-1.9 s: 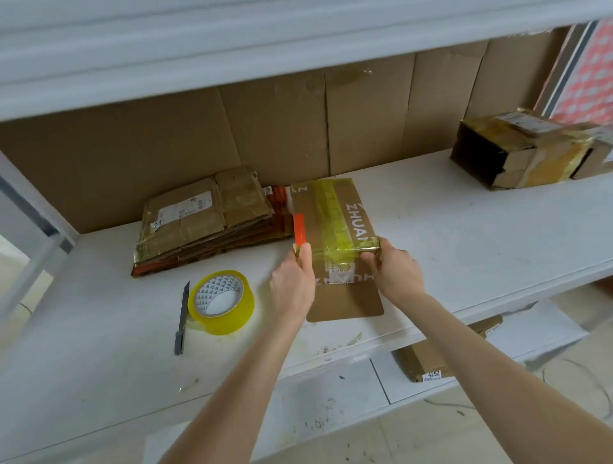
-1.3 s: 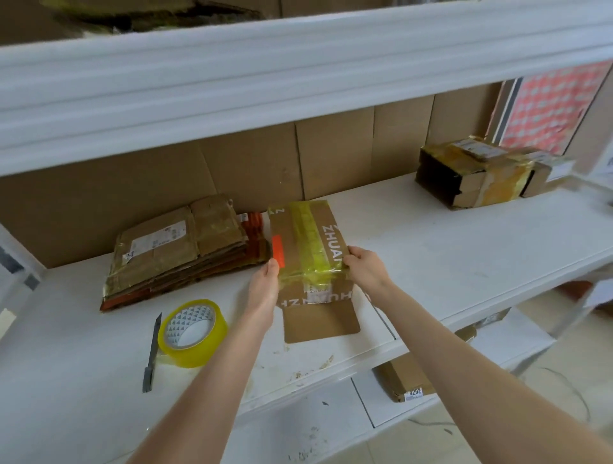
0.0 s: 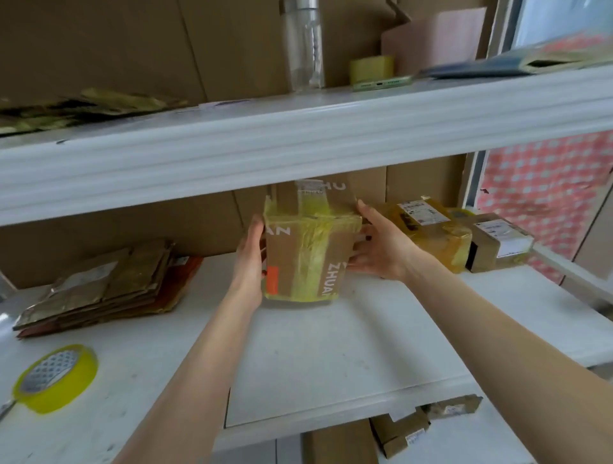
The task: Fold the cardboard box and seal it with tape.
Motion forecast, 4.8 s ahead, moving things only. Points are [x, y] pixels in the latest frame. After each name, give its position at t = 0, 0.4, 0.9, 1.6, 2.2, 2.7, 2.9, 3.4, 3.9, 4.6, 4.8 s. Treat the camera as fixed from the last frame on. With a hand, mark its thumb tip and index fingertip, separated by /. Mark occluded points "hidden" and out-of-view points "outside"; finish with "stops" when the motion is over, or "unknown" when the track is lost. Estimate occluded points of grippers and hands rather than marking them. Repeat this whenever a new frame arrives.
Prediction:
cardboard box with ZHUAN lettering: [308, 239] [336, 199] [426, 211] [409, 190] stops
yellow tape roll: [56, 378] [56, 378] [56, 378] [56, 378] [56, 378] [56, 378] [56, 378] [31, 386] [41, 367] [92, 351] [92, 351]
slim utility knife: [6, 409] [6, 409] [6, 409] [6, 409] [6, 409] [6, 409] [1, 408] outside outside outside outside
left hand: [258, 214]/[261, 227] [314, 211]/[312, 201] [435, 226]/[424, 199] [379, 282]/[369, 256] [178, 342]/[172, 313] [72, 328]/[71, 305] [49, 329]/[51, 312] [44, 365]/[45, 353] outside [27, 308]/[22, 292] [28, 301]/[36, 298]
right hand: [351, 205]/[340, 234] [392, 212]/[386, 197] [486, 227]/[490, 207] [406, 280]/[411, 255] [188, 338]/[195, 307] [107, 317]/[111, 297] [80, 318]/[91, 307] [30, 355]/[59, 338] [59, 374]/[75, 360] [98, 292]/[131, 275] [109, 280]/[134, 284]

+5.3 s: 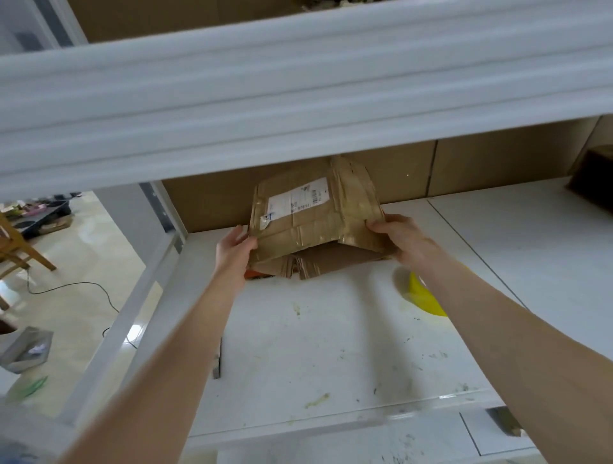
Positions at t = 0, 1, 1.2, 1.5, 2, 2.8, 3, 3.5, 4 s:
brown cardboard box with white shipping label: [314, 215] [319, 282] [318, 278] [309, 286] [312, 290] [340, 301] [339, 302] [326, 298] [322, 293]
left hand: [257, 240]/[245, 225] [268, 303]/[249, 275] [266, 295]/[258, 264] [256, 286]/[257, 275] [264, 264]/[263, 240] [336, 277]/[315, 237] [338, 281]/[329, 237] [324, 281]/[311, 239] [312, 275]/[302, 232]
right hand: [362, 225]/[369, 222] [378, 287]/[414, 219] [363, 298]/[374, 230] [360, 268]/[358, 238] [353, 249]/[353, 219] [375, 280]/[371, 229] [375, 281]/[368, 229] [358, 276]/[357, 227] [350, 274]/[353, 226]

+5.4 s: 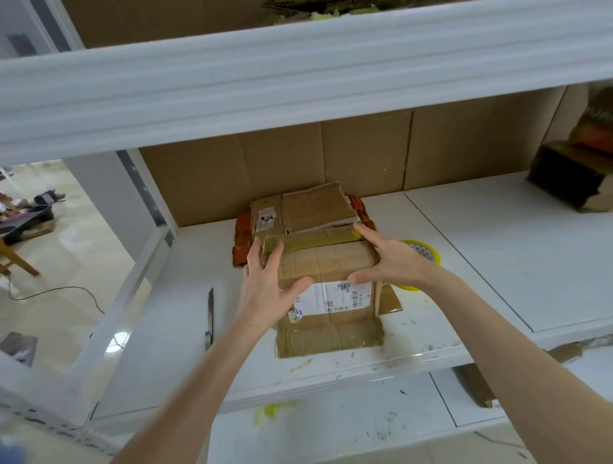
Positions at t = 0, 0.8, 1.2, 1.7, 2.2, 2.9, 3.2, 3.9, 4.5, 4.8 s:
yellow tape roll: [417, 263] [414, 265] [411, 249] [334, 226] [317, 219] [333, 219] [333, 226] [331, 228] [369, 214] [400, 208]
left hand: [310, 277]/[279, 239] [315, 277]/[307, 245] [310, 280]/[302, 246] [294, 236]/[293, 243] [271, 224]/[278, 235] [233, 262]/[236, 270] [253, 273]/[264, 272] [306, 261]/[289, 235] [310, 280]/[290, 238] [310, 283]/[300, 236]
right hand: [345, 282]/[353, 220] [399, 246]/[407, 231] [417, 240]/[406, 231] [305, 192]/[302, 199] [310, 228]/[311, 188] [320, 214]/[309, 193] [315, 221]/[309, 199] [308, 220]/[303, 188] [358, 211]/[343, 176] [367, 203]/[350, 175]

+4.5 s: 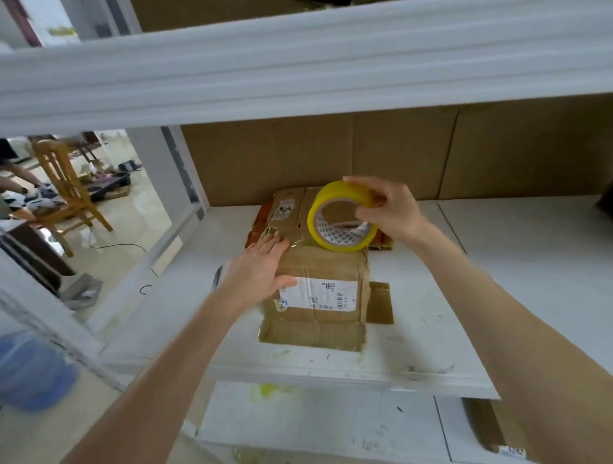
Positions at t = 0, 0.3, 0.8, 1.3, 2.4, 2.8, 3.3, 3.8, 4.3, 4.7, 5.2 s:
brown cardboard box with white shipping label: [314, 287] [317, 286] [316, 286] [313, 285] [312, 282] [312, 279] [311, 279] stops
yellow tape roll: [342, 217] [361, 217] [397, 231] [399, 237] [407, 274] [409, 288] [390, 288] [395, 292] [403, 289] [407, 291] [417, 290]
slim utility knife: [217, 277] [217, 277] [217, 277] [217, 277] [217, 277] [217, 277] [217, 277] [215, 280] [263, 224] [375, 243] [371, 243]
left hand: [299, 275]/[289, 230] [298, 277]/[298, 230] [320, 277]/[299, 233] [360, 281]/[349, 229] [372, 271]/[366, 234] [367, 266]/[360, 232] [324, 249]/[317, 240] [211, 292]/[208, 287] [254, 233]/[252, 233] [366, 249]/[357, 248] [363, 245]/[356, 247]
right hand: [354, 213]/[343, 176] [363, 207]/[346, 176] [397, 219]/[372, 197] [409, 237]/[418, 208] [390, 245]/[397, 245] [387, 257]/[390, 256] [371, 258]/[374, 252] [374, 257]/[378, 255] [387, 258]/[389, 254] [389, 255]/[394, 254] [395, 254]/[396, 253]

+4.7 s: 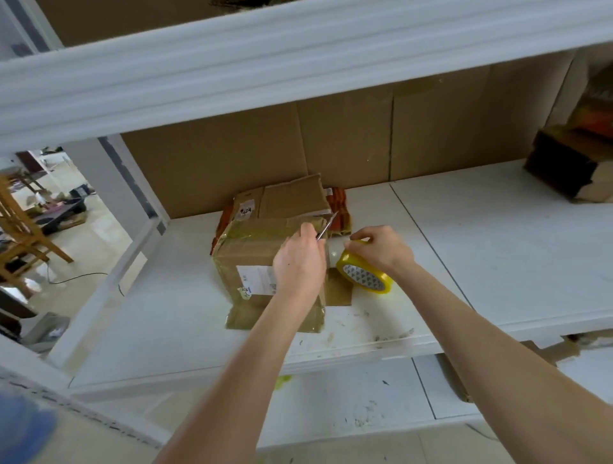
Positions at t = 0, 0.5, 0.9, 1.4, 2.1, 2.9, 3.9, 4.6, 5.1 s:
brown cardboard box with white shipping label: [271, 271] [271, 271] [271, 271] [271, 271] [271, 271] [283, 262] [306, 259] stops
yellow tape roll: [365, 269] [373, 266] [368, 268] [366, 263] [405, 245] [356, 235] [373, 246] [339, 273] [386, 259]
slim utility knife: [325, 228] [320, 229] [339, 233] [350, 245] [364, 261] [377, 293] stops
left hand: [319, 235]/[311, 236] [315, 232]/[309, 235] [310, 247]/[319, 230] [311, 252]/[319, 235] [353, 273]/[356, 265] [312, 253]/[314, 220] [321, 243]/[308, 210] [282, 231]/[286, 239] [257, 242]/[262, 244]
right hand: [343, 238]/[349, 236] [348, 236]/[351, 235] [351, 236]/[352, 242] [357, 233]/[353, 240] [404, 224]/[398, 212] [353, 219]/[352, 207] [363, 230]/[363, 222] [350, 273]/[356, 273] [369, 246]/[377, 244]

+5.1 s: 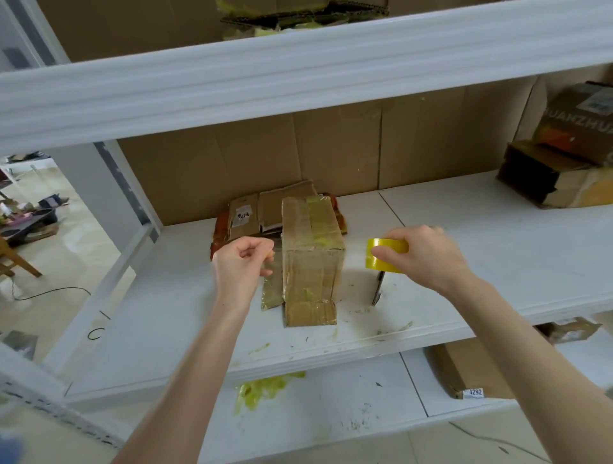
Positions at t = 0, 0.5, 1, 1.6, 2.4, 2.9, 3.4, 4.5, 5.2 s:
brown cardboard box with white shipping label: [311, 256] [311, 256] [311, 256] [294, 253] [301, 248] [301, 248] [301, 248] [294, 254] [300, 249]
yellow tape roll: [389, 255] [372, 250] [353, 250] [347, 257] [334, 233] [340, 239] [347, 248] [361, 269] [379, 281]
slim utility knife: [378, 288] [378, 288] [378, 288] [378, 288] [378, 288] [359, 299] [345, 308] [316, 243] [329, 251]
left hand: [269, 241]/[273, 242] [271, 245]/[269, 240] [275, 256]/[249, 242] [302, 253]/[308, 234] [320, 278]/[330, 267] [343, 309]/[337, 315] [332, 313]/[326, 311] [306, 252]/[305, 242] [318, 263]/[317, 243]
right hand: [374, 243]/[379, 242] [359, 237]/[365, 241] [338, 237]/[347, 238] [336, 254]/[337, 252] [321, 228]/[328, 226] [326, 230]/[332, 227] [330, 235]/[337, 237] [351, 262]/[349, 248] [363, 248]/[360, 254]

